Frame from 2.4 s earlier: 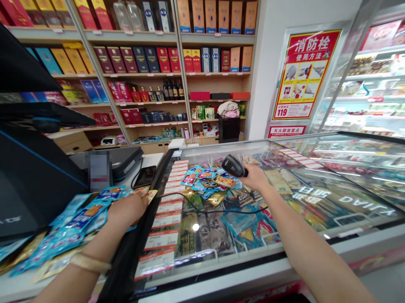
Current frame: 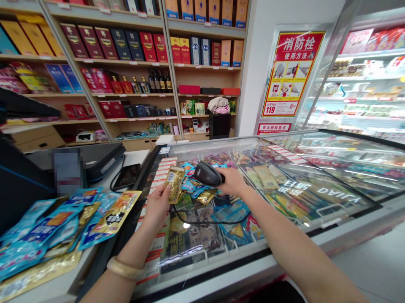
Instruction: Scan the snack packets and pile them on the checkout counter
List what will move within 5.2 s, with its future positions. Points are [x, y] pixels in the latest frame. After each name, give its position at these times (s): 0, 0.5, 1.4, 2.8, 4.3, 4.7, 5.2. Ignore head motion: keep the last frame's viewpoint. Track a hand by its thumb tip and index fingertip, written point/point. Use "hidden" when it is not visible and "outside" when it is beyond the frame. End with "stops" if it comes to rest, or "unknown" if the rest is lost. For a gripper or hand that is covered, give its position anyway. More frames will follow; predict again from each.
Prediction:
black barcode scanner: [208, 174] [220, 166] [219, 168] [204, 182] [233, 161] [229, 160] [224, 165]
gold snack packet: [175, 183] [183, 173] [169, 185] stops
gold snack packet: [118, 212] [118, 212] [118, 194] [170, 181] [209, 178] [202, 178] [202, 178]
left hand: [173, 184]/[174, 181] [180, 173]/[180, 165] [126, 200]/[129, 195] [178, 190]/[179, 185] [206, 176]/[197, 163] [132, 197]/[127, 182] [57, 230]/[66, 223]
right hand: [213, 185]/[211, 177] [225, 176]/[225, 169] [221, 178]/[221, 171] [211, 191]/[205, 184] [234, 170]/[236, 164] [232, 171]/[232, 164] [226, 174]/[227, 167]

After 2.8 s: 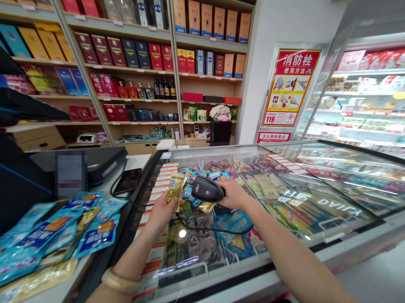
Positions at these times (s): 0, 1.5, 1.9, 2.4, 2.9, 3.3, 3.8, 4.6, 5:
black barcode scanner: [207, 189] [235, 169] [231, 168] [226, 173] [224, 170] [216, 176] [206, 191] [223, 169] [229, 168]
gold snack packet: [175, 189] [214, 186] [210, 187] stops
blue snack packet: hidden hidden hidden [54, 234] [130, 202] [180, 181] [180, 186] [192, 184] [190, 193]
left hand: [181, 197]/[181, 191] [208, 183]/[200, 170] [134, 202]/[130, 186] [56, 235]/[64, 227] unknown
right hand: [213, 200]/[207, 192] [236, 178]/[238, 172] [234, 179]/[234, 172] [228, 183]/[229, 175] [228, 181]/[228, 173] [219, 188]/[218, 180] [214, 201]/[208, 193] [226, 181]/[224, 173] [230, 178]/[231, 169]

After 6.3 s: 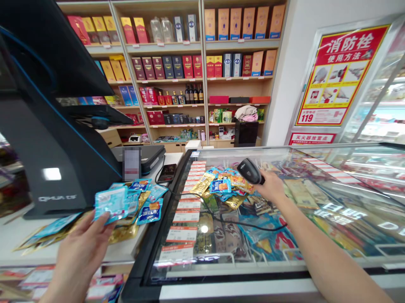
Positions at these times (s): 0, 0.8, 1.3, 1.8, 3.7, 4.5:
black barcode scanner: [250, 172] [233, 188] [232, 188] [245, 174] [247, 171] [235, 185]
blue snack packet: [111, 205] [195, 178] [195, 178] [204, 178] stops
blue snack packet: [132, 203] [132, 203] [132, 203] [132, 203] hidden [200, 176]
left hand: [113, 213]/[102, 212] [204, 183]/[200, 183] [203, 183]/[200, 184] [206, 185]/[202, 175] unknown
right hand: [253, 182]/[253, 174] [240, 198]/[234, 193] [240, 198]/[235, 193] [247, 186]/[245, 177] [251, 182]/[249, 175] [240, 198]/[231, 186]

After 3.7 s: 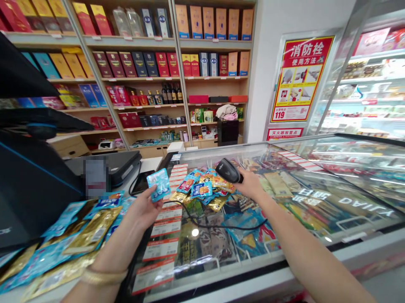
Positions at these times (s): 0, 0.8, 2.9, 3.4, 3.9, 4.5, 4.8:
black barcode scanner: [228, 172] [216, 188] [241, 167] [237, 170] [236, 168] [230, 169] [215, 183]
blue snack packet: hidden [180, 182] [201, 180] stops
blue snack packet: [68, 215] [68, 215] hidden hidden [64, 185] [168, 182] [177, 186]
right hand: [233, 182]/[230, 175] [222, 200]/[213, 188] [242, 177]/[245, 171] [240, 179]/[241, 174] [239, 178]/[240, 173] [231, 181]/[230, 175] [219, 195]/[216, 188]

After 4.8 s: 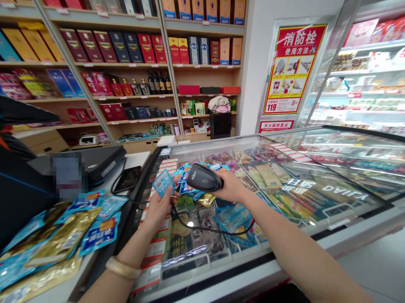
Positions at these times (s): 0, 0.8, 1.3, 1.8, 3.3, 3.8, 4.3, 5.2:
black barcode scanner: [204, 178] [196, 189] [196, 187] [216, 164] [229, 161] [226, 163] [225, 162] [216, 169]
blue snack packet: [163, 183] [165, 183] [164, 183] [164, 181] [226, 192] stops
blue snack packet: [27, 231] [27, 231] [27, 231] [27, 231] [27, 231] hidden hidden [158, 187]
left hand: [174, 185]/[175, 193] [174, 184]/[176, 184] stops
right hand: [209, 190]/[206, 183] [204, 202]/[200, 197] [205, 202]/[199, 196] [218, 178]/[216, 171] [231, 171]/[233, 163] [230, 173]/[230, 167] [229, 173]/[229, 166] [218, 182]/[215, 174]

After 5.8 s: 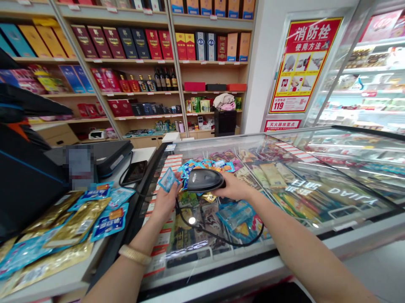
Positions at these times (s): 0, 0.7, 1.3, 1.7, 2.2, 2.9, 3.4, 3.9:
black barcode scanner: [205, 179] [214, 166] [244, 154] [242, 155] [239, 155] [234, 155] [222, 158] [205, 174]
blue snack packet: [168, 179] [168, 179] [195, 169] [195, 171] [195, 171] [195, 171] [195, 171] hidden
blue snack packet: [96, 192] [96, 192] [96, 192] [96, 192] [102, 191] [139, 171] [170, 173] [172, 175]
left hand: [179, 181]/[178, 175] [178, 182]/[177, 176] [198, 173]/[188, 155] [162, 178]/[159, 163] [106, 180]/[88, 195] [135, 173]/[141, 168] [178, 177]/[176, 176] [180, 178]/[179, 180]
right hand: [213, 194]/[206, 190] [218, 180]/[213, 174] [243, 164]/[247, 158] [242, 165]/[246, 159] unknown

